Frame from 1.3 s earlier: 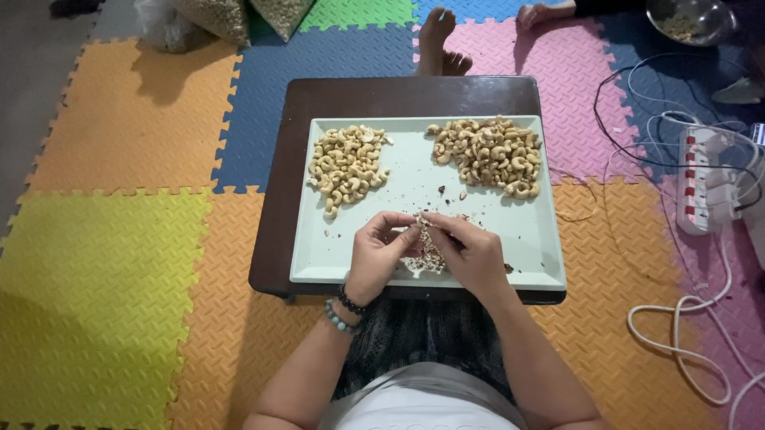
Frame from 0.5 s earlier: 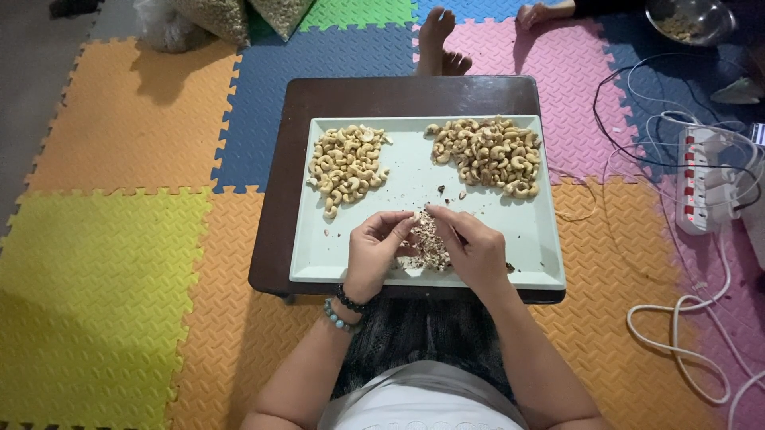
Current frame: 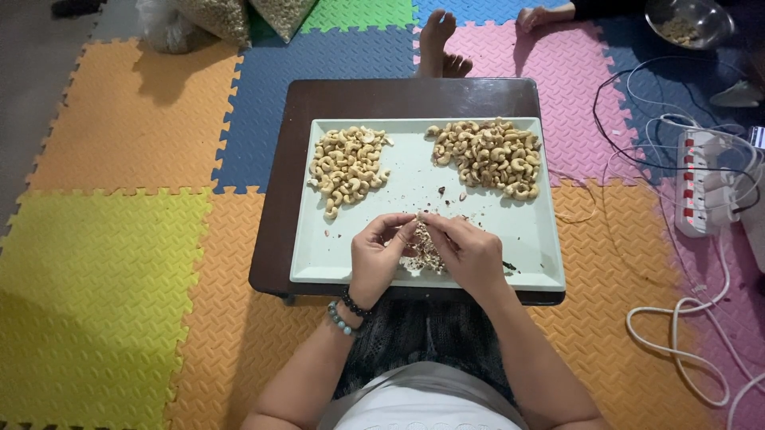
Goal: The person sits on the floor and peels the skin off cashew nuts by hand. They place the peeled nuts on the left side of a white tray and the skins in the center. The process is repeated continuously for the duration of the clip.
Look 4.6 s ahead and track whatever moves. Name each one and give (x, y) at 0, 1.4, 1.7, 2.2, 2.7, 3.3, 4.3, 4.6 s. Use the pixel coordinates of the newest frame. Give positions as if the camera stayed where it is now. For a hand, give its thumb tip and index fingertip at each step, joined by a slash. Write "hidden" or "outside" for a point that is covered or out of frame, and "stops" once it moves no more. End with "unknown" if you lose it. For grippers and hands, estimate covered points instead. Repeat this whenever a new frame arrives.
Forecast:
cashew nut: (416, 220) (414, 220) (413, 220) (416, 222) (412, 219) (412, 216) (417, 222) (385, 201)
left hand: (417, 222)/(414, 216) (414, 224)/(418, 215) (412, 221)/(417, 213) (418, 225)/(421, 216) (407, 215)/(408, 223) (416, 221)/(413, 214) (418, 224)/(415, 221) (392, 201)/(388, 199)

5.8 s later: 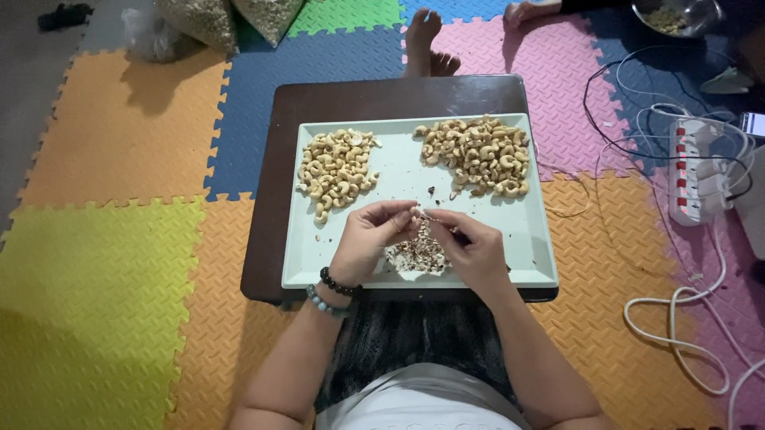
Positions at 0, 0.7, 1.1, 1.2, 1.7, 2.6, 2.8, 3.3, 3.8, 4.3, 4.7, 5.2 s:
small black-handled knife: (461, 238) (450, 245) (461, 245) (463, 245) (446, 248) (445, 247) (446, 249) (449, 248) (444, 249) (446, 248) stops
cashew nut: (417, 211) (410, 224) (407, 228) (408, 232) (404, 226) (402, 227) (401, 231) (401, 232) (399, 230) (404, 231) (403, 232) (399, 221)
left hand: (411, 212)/(415, 205) (407, 225)/(411, 215) (405, 229)/(410, 220) (406, 231)/(411, 225) (401, 226)/(404, 216) (400, 226)/(406, 218) (401, 226)/(407, 217) (403, 225)/(406, 217) (399, 228)/(405, 218) (403, 226)/(406, 218) (401, 227)/(406, 220) (395, 221)/(399, 212)
right hand: (429, 223)/(425, 212) (416, 231)/(410, 221) (419, 231)/(408, 223) (423, 231)/(407, 221) (413, 235)/(408, 222) (414, 232)/(405, 223) (412, 234)/(405, 226) (410, 233)/(402, 226) (411, 233)/(404, 225) (414, 232)/(404, 223) (413, 233)/(401, 225) (416, 232)/(409, 219)

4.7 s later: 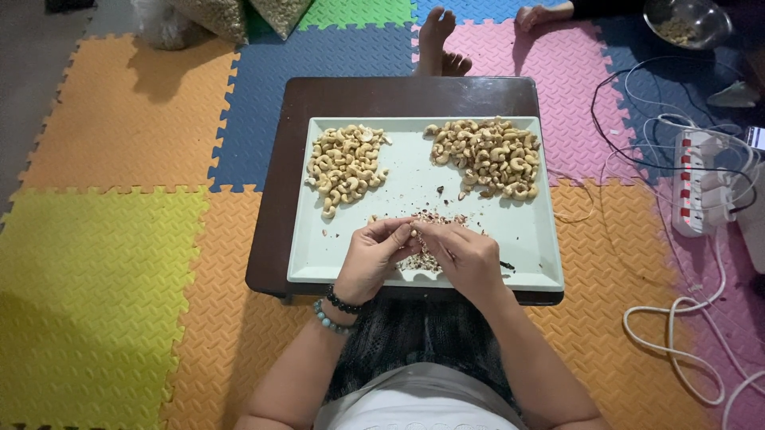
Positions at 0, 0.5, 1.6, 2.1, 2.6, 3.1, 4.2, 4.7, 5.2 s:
small black-handled knife: (459, 248) (457, 243) (463, 247) (458, 246) (460, 245) (470, 243) (504, 238) stops
cashew nut: (373, 219) (373, 219) (373, 219) (373, 219) (373, 219) (373, 219) (373, 219) (376, 185) (365, 197)
left hand: (411, 225)/(415, 218) (405, 219)/(410, 210) (419, 231)/(413, 215) (421, 234)/(416, 215) (421, 233)/(416, 217) (417, 229)/(417, 221) (359, 177)/(351, 175) (385, 185)/(375, 181) (429, 161)/(430, 163)
right hand: (424, 232)/(413, 223) (427, 230)/(421, 217) (424, 231)/(415, 220) (425, 233)/(420, 222) (424, 234)/(420, 220) (425, 232)/(411, 221) (482, 218)/(482, 205) (475, 218)/(476, 204) (476, 219)/(475, 204)

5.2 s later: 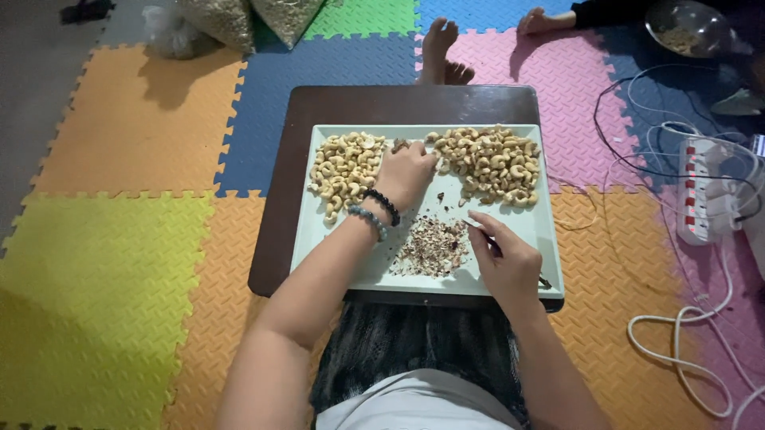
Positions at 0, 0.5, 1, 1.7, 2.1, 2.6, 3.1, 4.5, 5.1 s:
small black-handled knife: (500, 251) (491, 232) (482, 231) (476, 238) (481, 224) (469, 235) (468, 235) (461, 254) (465, 257)
cashew nut: (363, 206) (352, 218) stops
cashew nut piece: hidden (451, 217) (434, 227) (434, 230) (431, 234) (424, 231) (425, 234) (418, 232) (417, 236)
left hand: (428, 170)/(429, 171) (455, 218)/(450, 197) (436, 237)/(429, 209) (429, 236)/(432, 224) (429, 234)/(430, 224) (421, 231)/(423, 219) (425, 235)/(423, 225) (422, 240)/(407, 205) (422, 245)/(402, 203)
right hand: (472, 228)/(471, 213) (459, 220)/(474, 190) (443, 221)/(462, 187) (437, 233)/(460, 187) (451, 222)/(476, 172) (431, 236)/(448, 187) (430, 235)/(444, 192) (429, 243)/(425, 222) (428, 241)/(418, 229)

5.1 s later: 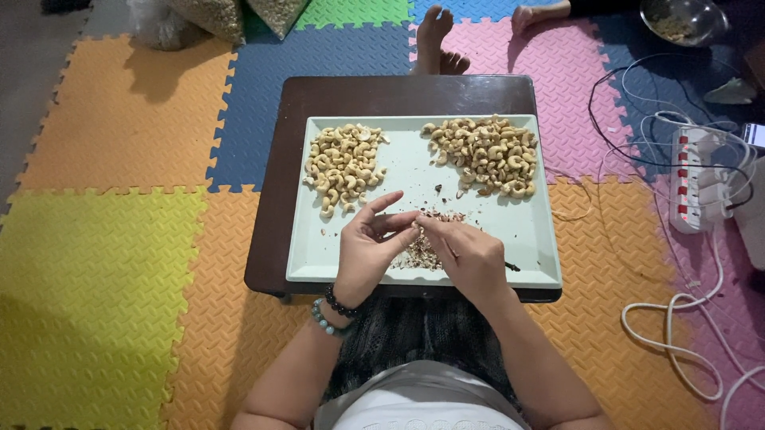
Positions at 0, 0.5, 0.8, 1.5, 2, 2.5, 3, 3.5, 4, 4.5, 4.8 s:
small black-handled knife: (464, 244) (470, 241) (494, 237) (502, 232) (475, 238) stops
cashew nut piece: (416, 223) (410, 213) (377, 183) hidden hidden (383, 203) stops
cashew nut: hidden hidden hidden (454, 164) (426, 211) (429, 218) stops
left hand: (421, 233)/(399, 191) (405, 215)/(405, 201) (376, 187)/(378, 180) (453, 169)/(453, 164) (430, 208)/(434, 202) (436, 224)/(433, 204) (430, 228)/(429, 207) (432, 229)/(427, 207) stops
right hand: (426, 229)/(416, 217) (442, 221)/(435, 210) (468, 214)/(462, 206) (481, 210)/(478, 194) (444, 221)/(439, 210) (442, 224)/(435, 213) (434, 229)/(427, 218) (443, 223)/(436, 211) stops

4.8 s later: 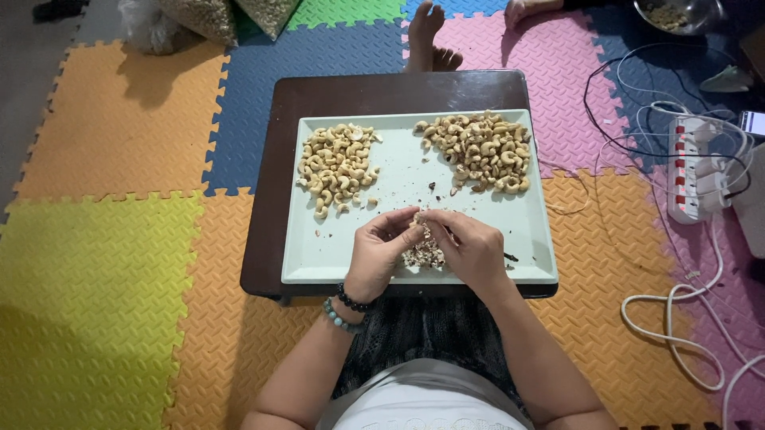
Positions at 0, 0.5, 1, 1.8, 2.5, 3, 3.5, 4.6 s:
left hand: (426, 229)/(418, 207) (418, 221)/(413, 203) (420, 223)/(413, 207) (414, 218)/(414, 200) (418, 221)/(418, 203) (418, 222)/(418, 204) (423, 227)/(419, 211) (418, 232)/(410, 207)
right hand: (427, 219)/(423, 212) (428, 222)/(424, 209) (424, 224)/(419, 215) (427, 219)/(417, 207) (428, 220)/(419, 211) (428, 219)/(420, 214) (424, 227)/(415, 208) (418, 232)/(414, 208)

